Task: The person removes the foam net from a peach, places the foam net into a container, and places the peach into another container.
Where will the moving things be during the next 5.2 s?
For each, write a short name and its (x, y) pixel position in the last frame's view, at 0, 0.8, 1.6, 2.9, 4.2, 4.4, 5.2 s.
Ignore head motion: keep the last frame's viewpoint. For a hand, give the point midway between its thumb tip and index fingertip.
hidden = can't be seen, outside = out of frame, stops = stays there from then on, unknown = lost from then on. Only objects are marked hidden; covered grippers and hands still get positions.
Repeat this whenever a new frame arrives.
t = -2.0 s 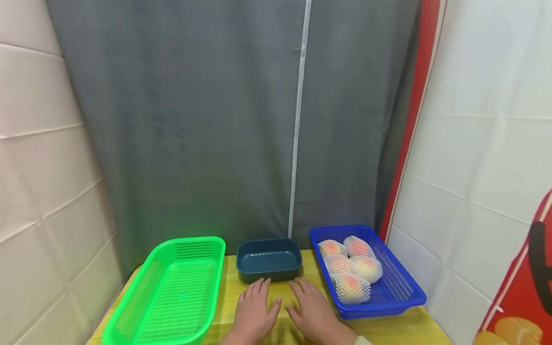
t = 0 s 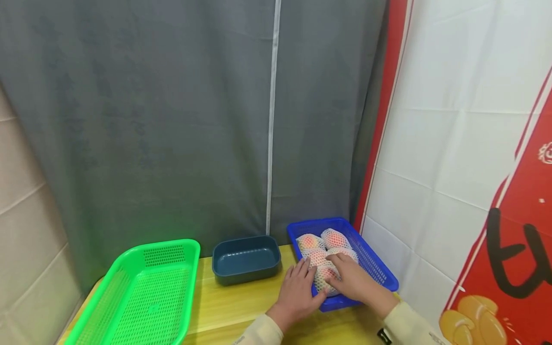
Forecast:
yellow-pink peach: (326, 278) (323, 280) (321, 280) (328, 274) (325, 264) (317, 268) (275, 292)
white foam net: (326, 279) (323, 280) (321, 280) (327, 274) (323, 265) (315, 268) (272, 293)
left hand: (322, 280) (324, 278) (325, 279) (324, 283) (299, 282) (284, 282) (247, 293)
right hand: (327, 271) (319, 283) (319, 283) (329, 277) (323, 267) (315, 272) (272, 299)

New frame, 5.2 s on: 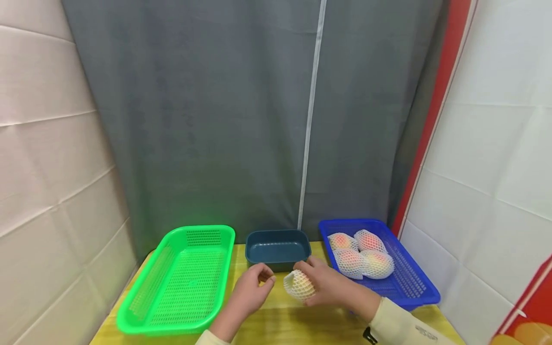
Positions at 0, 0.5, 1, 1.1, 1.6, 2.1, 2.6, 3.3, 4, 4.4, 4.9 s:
yellow-pink peach: (301, 285) (286, 294) (283, 305) (282, 307) (280, 311) (281, 311) (286, 311) (286, 311) (286, 310) stops
white foam net: (298, 285) (284, 294) (281, 305) (280, 307) (278, 311) (280, 311) (286, 311) (286, 311) (285, 310) stops
left hand: (274, 282) (267, 281) (270, 283) (270, 283) (269, 286) (271, 287) (274, 293) (272, 293) (272, 297) stops
right hand: (298, 291) (281, 301) (280, 311) (280, 313) (277, 318) (278, 318) (286, 302) (299, 294) (288, 311) (285, 312) (285, 307)

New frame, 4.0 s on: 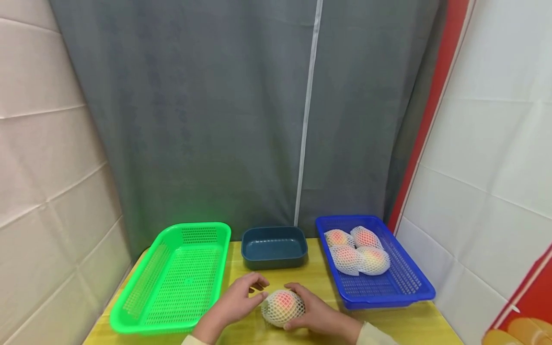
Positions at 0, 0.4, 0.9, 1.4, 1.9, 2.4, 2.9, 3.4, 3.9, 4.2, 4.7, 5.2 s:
yellow-pink peach: (283, 308) (282, 307) (282, 304) (286, 281) (285, 280) (283, 282) (281, 282) (279, 282) (277, 281) (276, 281) (274, 279) (269, 278)
white foam net: (282, 308) (282, 307) (281, 304) (285, 281) (285, 280) (283, 282) (282, 282) (280, 282) (280, 281) (280, 280) stops
left hand: (269, 295) (268, 296) (267, 295) (262, 288) (267, 285) (270, 286) (272, 287) (274, 287) (274, 287) (274, 287) (272, 285) (267, 281)
right hand: (285, 308) (283, 310) (282, 305) (286, 284) (284, 285) (281, 287) (278, 287) (276, 288) (275, 287) (274, 288) (275, 286) (280, 284)

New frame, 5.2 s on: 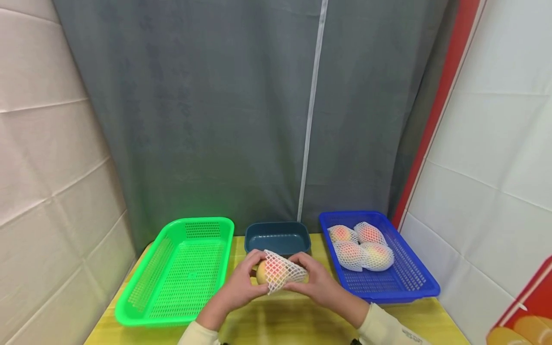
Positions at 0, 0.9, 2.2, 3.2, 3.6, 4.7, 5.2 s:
yellow-pink peach: (273, 273) (266, 273) (260, 272) (261, 271) stops
white foam net: (283, 272) (288, 278) (279, 228) (279, 239) (281, 243) (283, 244) (288, 243)
left hand: (271, 277) (272, 275) (263, 271) (265, 270) stops
right hand: (284, 279) (288, 282) (289, 227) (288, 240) (286, 250) stops

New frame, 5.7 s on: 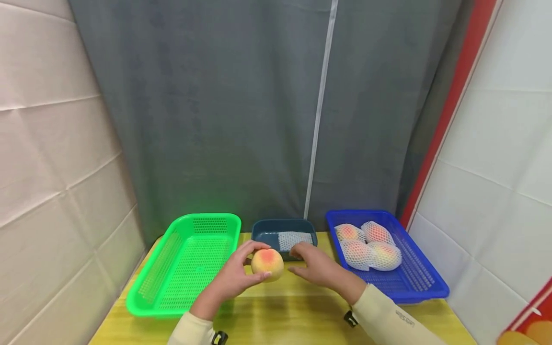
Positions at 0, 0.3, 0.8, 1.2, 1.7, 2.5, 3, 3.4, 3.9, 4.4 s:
yellow-pink peach: (267, 265) (269, 265) (267, 266) (255, 259) (233, 244) (199, 216) (187, 214) (187, 220) (192, 232) (193, 234)
left hand: (271, 263) (270, 265) (269, 266) (257, 262) (235, 246) (195, 214) (182, 213) (182, 220) (188, 234) (189, 236)
right hand: (289, 266) (291, 279) (291, 289) (292, 294) (292, 299) (294, 303) (295, 305) (295, 307) stops

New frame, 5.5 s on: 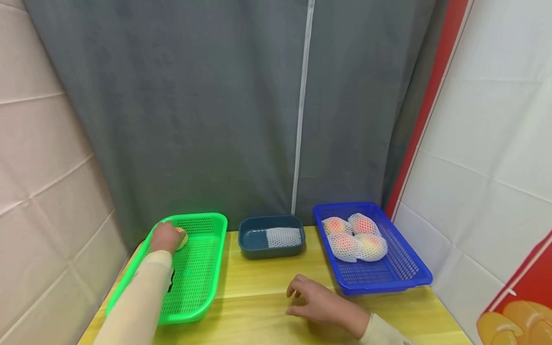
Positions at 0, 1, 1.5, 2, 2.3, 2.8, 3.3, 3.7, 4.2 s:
left hand: (174, 233) (257, 260) (270, 279) (275, 277) (293, 272) (320, 268) (348, 273) (364, 272) (364, 274)
right hand: (286, 310) (287, 303) (288, 301) (291, 294) (307, 276) (335, 264) (354, 251) (361, 246) (365, 235)

